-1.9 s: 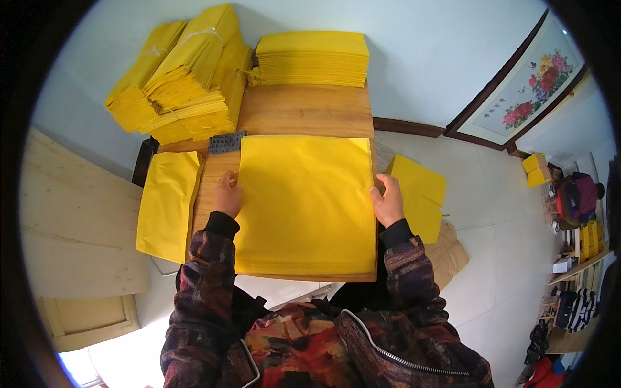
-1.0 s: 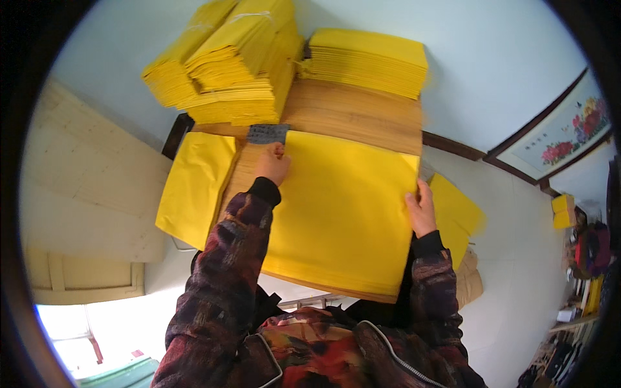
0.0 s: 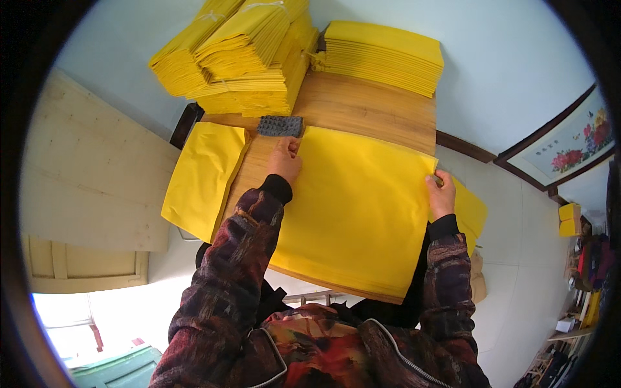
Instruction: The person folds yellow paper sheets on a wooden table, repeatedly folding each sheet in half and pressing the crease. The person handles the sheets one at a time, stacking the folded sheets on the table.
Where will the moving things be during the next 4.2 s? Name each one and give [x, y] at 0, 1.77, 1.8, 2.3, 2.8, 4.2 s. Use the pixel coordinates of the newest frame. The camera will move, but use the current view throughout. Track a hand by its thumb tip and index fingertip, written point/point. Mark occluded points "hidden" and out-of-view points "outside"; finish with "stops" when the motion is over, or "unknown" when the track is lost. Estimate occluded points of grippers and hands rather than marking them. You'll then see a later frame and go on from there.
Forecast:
left hand: [298, 155]/[295, 142] [316, 287]/[325, 273] [314, 288]/[322, 275] [280, 256]/[281, 239] [282, 250]/[280, 233] [314, 265]/[316, 237]
right hand: [427, 177]/[433, 171] [397, 248]/[396, 230] [401, 253]/[400, 237] [393, 261]/[390, 249] [330, 252]/[321, 246] [384, 264]/[389, 248]

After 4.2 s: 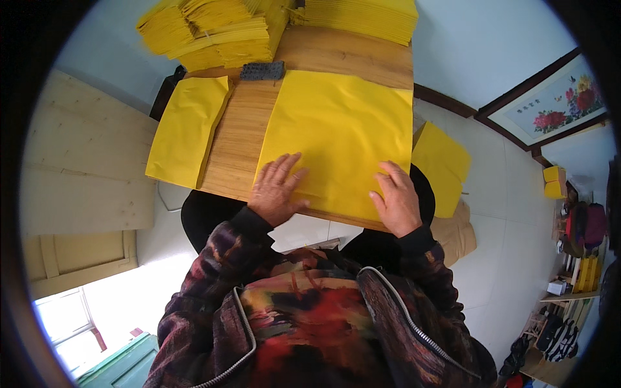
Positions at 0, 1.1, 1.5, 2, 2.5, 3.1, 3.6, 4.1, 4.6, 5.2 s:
yellow paper sheet: [337, 142] [332, 156] [334, 145] [335, 144] [337, 142] stops
left hand: [302, 203]/[303, 172] [267, 212]/[277, 202] [266, 191]/[269, 183] [260, 162]/[263, 149] [258, 156]/[259, 142] [259, 154]/[256, 138] [262, 157]/[256, 138] [258, 150]/[256, 133] [334, 181]/[327, 147] [296, 173]/[285, 142]
right hand: [374, 194]/[378, 177] [379, 233]/[369, 206] [392, 207]/[391, 200] [396, 185]/[395, 185] [398, 180]/[404, 187] [397, 176]/[404, 185] [398, 176]/[408, 184] [400, 175]/[413, 175] [398, 174]/[412, 174] [290, 186]/[305, 151]

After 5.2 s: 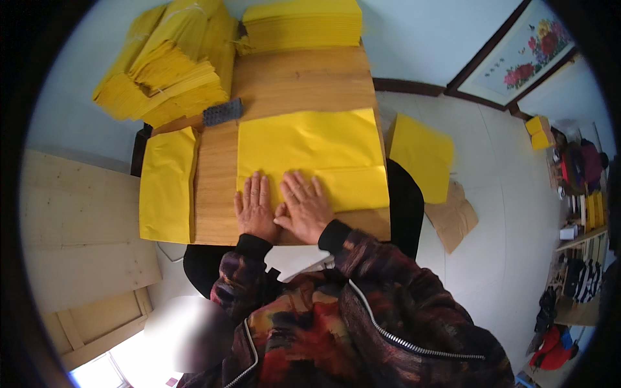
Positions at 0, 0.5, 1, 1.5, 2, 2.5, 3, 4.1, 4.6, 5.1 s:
yellow paper sheet: [310, 160] [310, 161] [313, 173] [295, 171] [296, 171] [303, 177] [300, 180] [304, 204] [306, 207] [310, 204]
left hand: [280, 203]/[262, 176] [283, 201]/[263, 175] [286, 219]/[274, 199] [288, 224]/[283, 204] [260, 220]/[255, 205] [277, 221]/[271, 204] [287, 209]/[278, 186] [255, 247]/[260, 233] [281, 215]/[282, 189] [273, 185]/[258, 160]
right hand: [278, 218]/[283, 182] [373, 204]/[401, 173] [336, 233]/[338, 210] [347, 186]/[347, 165] [331, 213]/[325, 188] [343, 181]/[331, 160] [340, 175]/[327, 144] [368, 233]/[367, 203] [342, 190]/[340, 167] [336, 184]/[354, 147]

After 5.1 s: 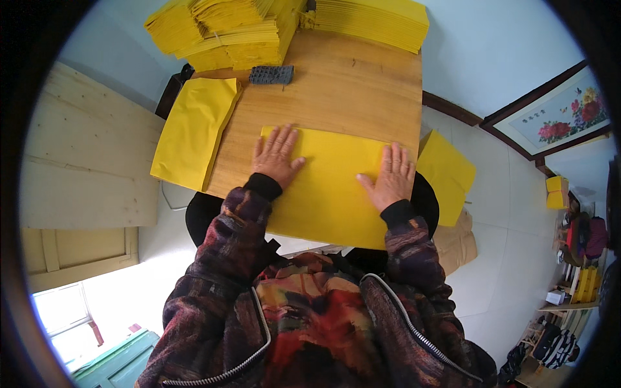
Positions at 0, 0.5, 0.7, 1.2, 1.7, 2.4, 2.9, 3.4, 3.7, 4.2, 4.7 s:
yellow paper sheet: [331, 187] [326, 186] [326, 183] [326, 193] [327, 176] stops
left hand: [300, 159]/[293, 130] [265, 229]/[268, 191] [255, 220]/[269, 198] [251, 217]/[259, 208] [255, 188]/[260, 176] [257, 172]/[249, 171] [260, 170]/[251, 168] [262, 169]/[253, 166] [262, 169]/[253, 165] [261, 168]/[253, 165] [296, 190]/[301, 166]
right hand: [361, 176]/[388, 147] [386, 251]/[393, 211] [385, 237]/[383, 211] [393, 231]/[389, 216] [399, 208]/[398, 202] [398, 193]/[400, 201] [397, 191]/[402, 198] [398, 189]/[406, 192] [311, 214]/[313, 185] [321, 197]/[323, 172] [332, 187]/[332, 167]

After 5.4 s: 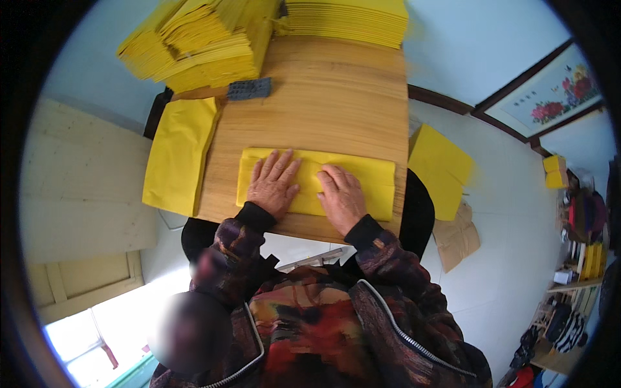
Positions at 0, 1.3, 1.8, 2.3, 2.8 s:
left hand: [296, 187]/[296, 160] [295, 186]/[293, 156] [269, 181]/[256, 155] [318, 186]/[312, 154] [271, 179]/[265, 152]
right hand: [320, 195]/[321, 175] [302, 194]/[318, 160] [350, 185]/[373, 154] [352, 185]/[375, 155] [264, 204]/[269, 171]

